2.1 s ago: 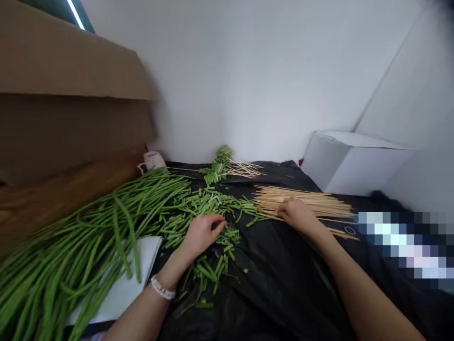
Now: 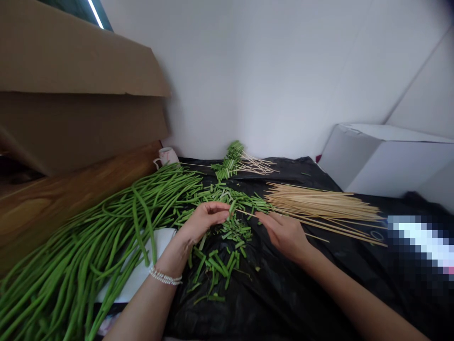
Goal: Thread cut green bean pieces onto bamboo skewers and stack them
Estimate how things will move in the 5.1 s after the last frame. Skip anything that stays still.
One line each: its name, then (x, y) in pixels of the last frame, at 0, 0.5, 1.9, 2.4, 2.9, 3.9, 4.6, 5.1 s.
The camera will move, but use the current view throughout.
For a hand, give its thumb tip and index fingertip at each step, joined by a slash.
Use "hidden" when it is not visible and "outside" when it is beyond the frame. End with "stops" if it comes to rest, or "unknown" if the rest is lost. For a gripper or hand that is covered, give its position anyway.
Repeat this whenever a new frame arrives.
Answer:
bamboo skewer: (277, 224) (278, 224) (281, 225) (280, 225) (277, 225) (278, 227) (276, 235) (279, 228)
cut green bean piece: (231, 209) (232, 210) (252, 213) (252, 214) (249, 215) (248, 216) (247, 224) (253, 216)
cut green bean piece: hidden hidden hidden hidden (229, 201) (233, 207) (244, 223) hidden
left hand: (230, 215)/(230, 209) (231, 214)/(232, 208) (219, 207)/(217, 213) (221, 222)/(223, 221) (229, 212)/(229, 207) (232, 213)/(231, 210) (244, 225)/(242, 225) (239, 218)/(238, 216)
right hand: (265, 223)/(255, 215) (265, 224)/(255, 216) (266, 220)/(259, 216) (264, 221)/(259, 217) (264, 224)/(254, 215) (263, 225)/(253, 217) (258, 229)/(250, 226) (262, 222)/(255, 219)

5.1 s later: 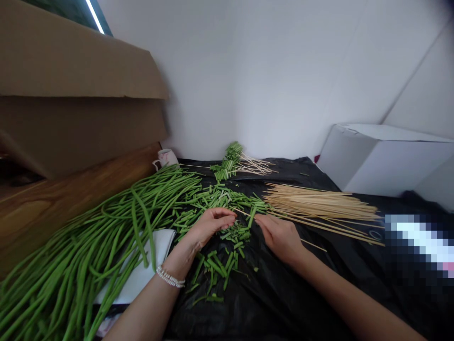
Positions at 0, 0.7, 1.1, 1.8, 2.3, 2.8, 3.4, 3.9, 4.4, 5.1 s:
pale cut green bean piece: hidden hidden hidden (229, 206) (228, 204) (229, 204) (231, 208) (242, 213) stops
left hand: (236, 218)/(236, 217) (198, 212)/(197, 212) (200, 223)/(203, 220) (232, 212)/(231, 209) (229, 211)/(229, 204) (229, 211)/(229, 205) (231, 212)/(229, 211) (231, 212)/(231, 213) (227, 225)/(227, 224) (228, 211)/(227, 208)

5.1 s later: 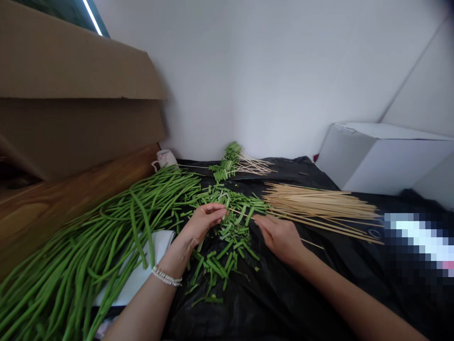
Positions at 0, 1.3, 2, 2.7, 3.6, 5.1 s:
bamboo skewer: (274, 226) (273, 230) (273, 226) (273, 226) (274, 226) (272, 236)
pale cut green bean piece: (242, 213) (240, 217) (244, 212) (243, 213) (243, 213) (241, 223)
cut green bean piece: (228, 205) (235, 218) (240, 212) (240, 213) (240, 213) (238, 222)
cut green bean piece: hidden hidden hidden (227, 207) (229, 209) (236, 222)
left hand: (228, 211)/(226, 208) (235, 221)/(232, 218) (229, 232)/(225, 231) (229, 213)/(227, 209) (229, 211)/(227, 209) (238, 224)/(235, 221)
right hand: (259, 224)/(251, 219) (258, 228)/(249, 224) (260, 222)/(253, 219) (259, 224)/(251, 219) (259, 224)/(251, 220) (256, 231)/(248, 232)

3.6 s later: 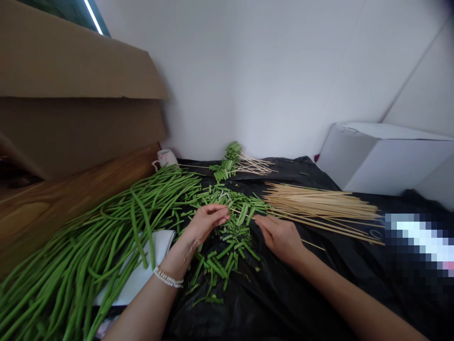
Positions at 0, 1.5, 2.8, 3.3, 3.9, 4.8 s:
bamboo skewer: (275, 226) (273, 236) (276, 227) (275, 227) (274, 230) (273, 236)
pale cut green bean piece: (244, 213) (242, 222) hidden hidden hidden hidden
cut green bean piece: (230, 208) (237, 221) hidden hidden hidden hidden
cut green bean piece: hidden hidden (227, 210) (226, 209) (228, 210) (239, 221)
left hand: (230, 211)/(228, 208) (239, 224)/(236, 221) (227, 212)/(227, 212) (228, 210)/(230, 211) (229, 210)/(228, 210) (237, 219)/(237, 219)
right hand: (260, 224)/(252, 220) (256, 231)/(249, 232) (262, 221)/(255, 219) (260, 224)/(254, 226) (260, 227)/(252, 226) (256, 227)/(249, 229)

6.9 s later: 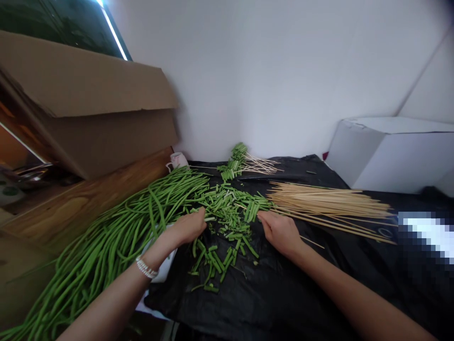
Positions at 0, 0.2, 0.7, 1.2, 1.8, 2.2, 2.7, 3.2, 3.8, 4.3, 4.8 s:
left hand: (204, 223)/(206, 220) (221, 215)/(220, 208) (206, 260)/(203, 240) (198, 258)/(206, 254) (229, 219)/(229, 205) (231, 271)/(222, 245) (209, 252)/(220, 248) (234, 206)/(236, 205) (232, 217)/(230, 217) (230, 215)/(230, 216) (227, 200)/(228, 198)

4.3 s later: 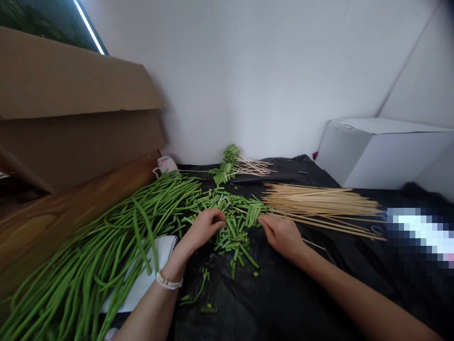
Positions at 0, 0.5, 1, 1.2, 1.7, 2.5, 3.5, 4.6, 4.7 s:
cut green bean piece: hidden (221, 206) (226, 208) (228, 207) (228, 205) (231, 208) (243, 213) stops
left hand: (226, 223)/(226, 224) (222, 207)/(223, 205) (226, 209)/(227, 207) (228, 210)/(228, 207) (228, 210)/(227, 206) (230, 211)/(230, 207) (231, 221)/(234, 218) (232, 214)/(229, 209) (232, 214)/(229, 210)

